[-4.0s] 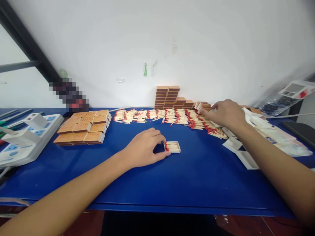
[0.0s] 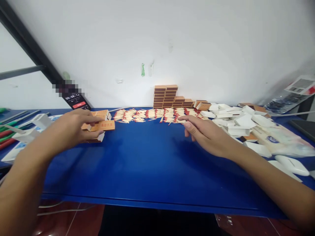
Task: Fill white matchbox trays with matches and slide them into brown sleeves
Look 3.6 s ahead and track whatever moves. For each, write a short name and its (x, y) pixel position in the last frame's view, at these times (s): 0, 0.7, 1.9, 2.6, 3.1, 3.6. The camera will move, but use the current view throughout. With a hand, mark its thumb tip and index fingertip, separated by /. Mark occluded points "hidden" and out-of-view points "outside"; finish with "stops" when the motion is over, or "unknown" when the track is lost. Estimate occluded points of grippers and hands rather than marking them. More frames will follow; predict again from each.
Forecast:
brown matchbox sleeve: (103, 125) (97, 123) stops
left hand: (104, 127)/(100, 126) (99, 124)/(105, 124) (102, 124)/(104, 124) (146, 116)/(147, 117) (155, 133)/(157, 134) (154, 134)/(156, 134)
right hand: (183, 123)/(179, 126) (182, 125)/(182, 133) (205, 105)/(203, 114) (214, 123)/(220, 126) unknown

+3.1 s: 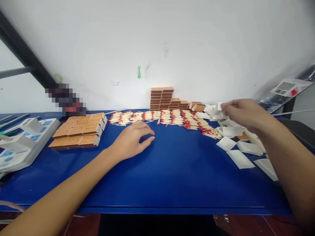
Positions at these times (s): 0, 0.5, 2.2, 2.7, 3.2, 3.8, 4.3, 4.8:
white matchbox tray: hidden (224, 100) (168, 148) stops
left hand: (153, 137)/(156, 137) (153, 138)/(155, 137) (170, 159)/(166, 145) (168, 157)/(166, 146) (167, 158)/(166, 147) (167, 157)/(166, 148) stops

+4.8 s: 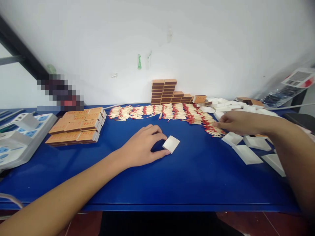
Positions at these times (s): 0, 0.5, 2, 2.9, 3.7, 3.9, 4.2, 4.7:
few red-tipped matches: hidden hidden (187, 138) (189, 139) (189, 141) (185, 139) (181, 137) (170, 146)

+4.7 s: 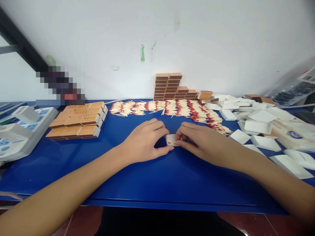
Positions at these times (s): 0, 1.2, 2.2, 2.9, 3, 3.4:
few red-tipped matches: hidden (209, 134) (201, 133) (199, 132) (199, 132) (183, 136)
right hand: (177, 141)/(180, 144) (211, 134)/(220, 138) (200, 133)/(208, 136) (199, 134)/(206, 135) (198, 133)/(207, 136) (185, 136)/(191, 139)

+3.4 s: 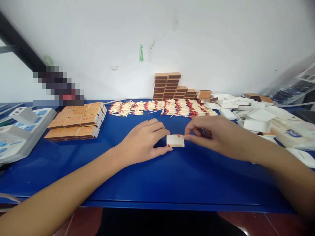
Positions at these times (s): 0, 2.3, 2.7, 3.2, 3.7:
few red-tipped matches: hidden (212, 132) (208, 131) (203, 132) (200, 133)
right hand: (184, 136)/(190, 139) (214, 131)/(225, 133) (211, 132)/(218, 135) (202, 132)/(213, 135) (199, 134)/(209, 138)

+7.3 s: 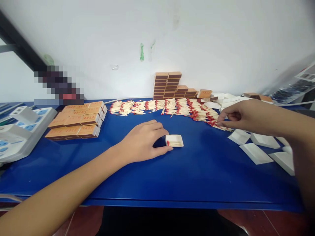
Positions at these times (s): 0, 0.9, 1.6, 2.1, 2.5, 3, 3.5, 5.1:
few red-tipped matches: (220, 127) hidden (176, 138) hidden hidden hidden hidden hidden
few red-tipped matches: hidden hidden hidden hidden hidden (225, 129) (222, 129) (219, 133)

